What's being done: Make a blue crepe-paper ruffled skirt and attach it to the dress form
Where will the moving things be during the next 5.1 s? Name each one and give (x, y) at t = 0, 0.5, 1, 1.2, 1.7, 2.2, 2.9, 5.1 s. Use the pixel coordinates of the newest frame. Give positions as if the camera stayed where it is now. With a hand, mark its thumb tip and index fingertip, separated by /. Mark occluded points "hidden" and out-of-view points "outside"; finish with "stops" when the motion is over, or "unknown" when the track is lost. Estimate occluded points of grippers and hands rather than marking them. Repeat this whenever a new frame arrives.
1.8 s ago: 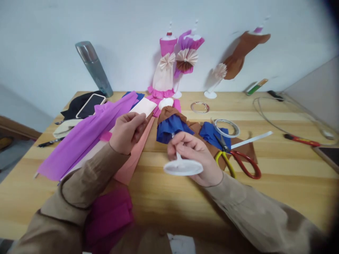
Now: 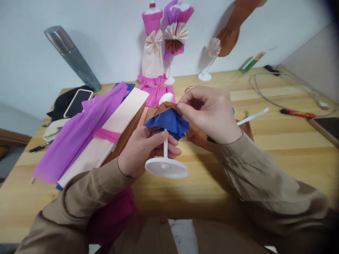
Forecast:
small dress form with brown and blue ruffled skirt: (166, 121) (168, 121) (168, 122) (168, 122) (164, 127) (164, 134) (168, 144) (168, 144)
roll of white double-sided tape: (223, 108) (223, 108) (223, 108) (223, 108) (223, 108) (217, 105) (181, 113) (165, 117)
left hand: (174, 131)/(176, 142) (174, 133)/(178, 144) (175, 135)/(174, 142) (176, 134)/(173, 139) (174, 138)/(171, 143) (171, 152)/(159, 160) (165, 127)/(163, 120) (169, 131)/(159, 135)
right hand: (178, 106)/(181, 112) (179, 103)/(182, 110) (177, 104)/(182, 110) (178, 107)/(179, 110) (241, 91)/(239, 91) (217, 113)/(217, 115) (199, 120)/(198, 125) unknown

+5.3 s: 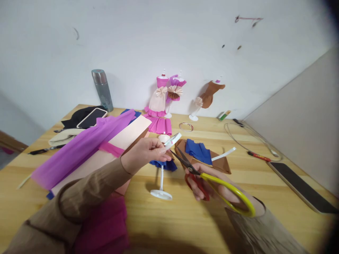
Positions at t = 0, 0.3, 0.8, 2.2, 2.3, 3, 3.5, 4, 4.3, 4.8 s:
small dress form with brown and blue ruffled skirt: (165, 164) (165, 164) (165, 164) (165, 164) (165, 164) (165, 164) (165, 164) (165, 164) (172, 158) (171, 156)
roll of white double-sided tape: (173, 140) (177, 145) (175, 144) (189, 151) (199, 148) (195, 152) stops
scissors with red and yellow handles: (199, 176) (192, 170) (187, 169) (196, 182) stops
short strip of white tape: hidden hidden (167, 151) (166, 153) (168, 149) (170, 153) (172, 160) (187, 158) (180, 162) (181, 156)
left hand: (175, 151)/(163, 153) (177, 155)/(164, 158) (178, 157)/(165, 160) (171, 157)/(164, 160) (170, 151)/(164, 156) (174, 157)/(165, 161) (176, 164)/(168, 165) (166, 155)/(166, 153) (168, 161)/(170, 160) (166, 157)/(164, 158)
right hand: (218, 188)/(186, 176) (205, 179)/(183, 171) (186, 175)/(174, 172) (202, 159)/(192, 158) (206, 156)/(198, 155) (199, 159)/(194, 156) (175, 159)/(179, 165) (191, 158)/(194, 163) (185, 161)/(187, 164) (185, 155)/(188, 158)

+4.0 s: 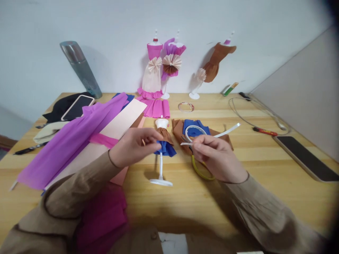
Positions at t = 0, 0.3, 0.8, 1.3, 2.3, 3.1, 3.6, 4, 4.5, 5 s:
short strip of white tape: (186, 144) (179, 149) (179, 142) (180, 137) (174, 140) (169, 140) (164, 140) stops
left hand: (161, 144)/(162, 141) (166, 148)/(167, 147) (163, 144)/(161, 145) (163, 143)/(165, 143) (155, 143)/(158, 147) (161, 148)/(163, 150) (160, 149)/(162, 151) (160, 149)/(162, 151) (161, 149)/(162, 151) (161, 149)/(164, 147)
right hand: (191, 144)/(195, 149) (184, 148)/(186, 151) (184, 141)/(187, 144) (184, 137)/(187, 139) (177, 141)/(180, 145) (175, 142)/(172, 145) (170, 140)/(170, 147) (169, 141)/(170, 146) (171, 142)/(166, 140) (168, 143)/(166, 143)

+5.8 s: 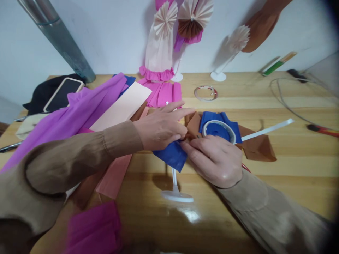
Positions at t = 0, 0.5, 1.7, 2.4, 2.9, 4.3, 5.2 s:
small dress form with brown and blue ruffled skirt: (172, 151) (174, 151) (179, 147) (186, 153) (174, 144) (185, 149) (175, 145)
short strip of white tape: hidden hidden (188, 134) (196, 143) (186, 145) (194, 145) (182, 143)
left hand: (179, 134)/(177, 141) (179, 135)/(176, 139) (183, 129)/(182, 135) (193, 140)/(191, 145) (175, 119)/(185, 120) (177, 145)/(180, 151) (178, 143)/(169, 163)
right hand: (184, 146)/(184, 149) (189, 146)/(185, 147) (200, 145)/(193, 131) (198, 143)/(204, 148) (192, 142)/(192, 148) (196, 144)/(198, 150) (183, 142)/(188, 148)

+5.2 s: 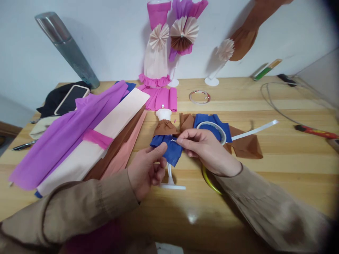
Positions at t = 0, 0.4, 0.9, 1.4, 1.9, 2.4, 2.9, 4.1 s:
left hand: (169, 141)/(162, 158) (169, 148)/(162, 157) (173, 145)/(166, 154) (176, 148)/(167, 149) (176, 146)/(166, 149) (170, 146)/(164, 150) (171, 145)/(166, 149) (169, 145)/(165, 147)
right hand: (174, 139)/(180, 145) (176, 139)/(180, 145) (172, 144)/(177, 151) (176, 140)/(177, 148) (173, 142)/(173, 147) stops

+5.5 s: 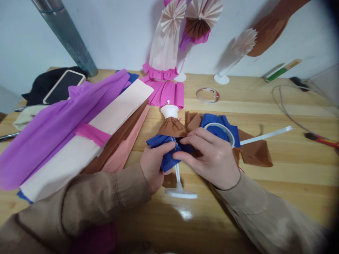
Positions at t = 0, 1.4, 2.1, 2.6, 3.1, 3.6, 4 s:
small dress form with brown and blue ruffled skirt: (169, 142) (172, 144) (174, 168) (189, 181) (187, 179) (186, 178) (190, 177)
short strip of white tape: (174, 143) (180, 142) (180, 167) (186, 166) (194, 164) (190, 164) (192, 161)
left hand: (176, 142)/(173, 143) (182, 148)/(178, 160) (197, 245)/outside (192, 162)/(195, 176) (189, 160)/(192, 176) (184, 162)/(184, 173) (187, 163)/(190, 170)
right hand: (175, 149)/(182, 145) (183, 146)/(184, 151) (185, 174)/(190, 180) (187, 166)/(194, 173) (191, 173)/(191, 174) (189, 171)/(196, 171) (194, 173)/(191, 169)

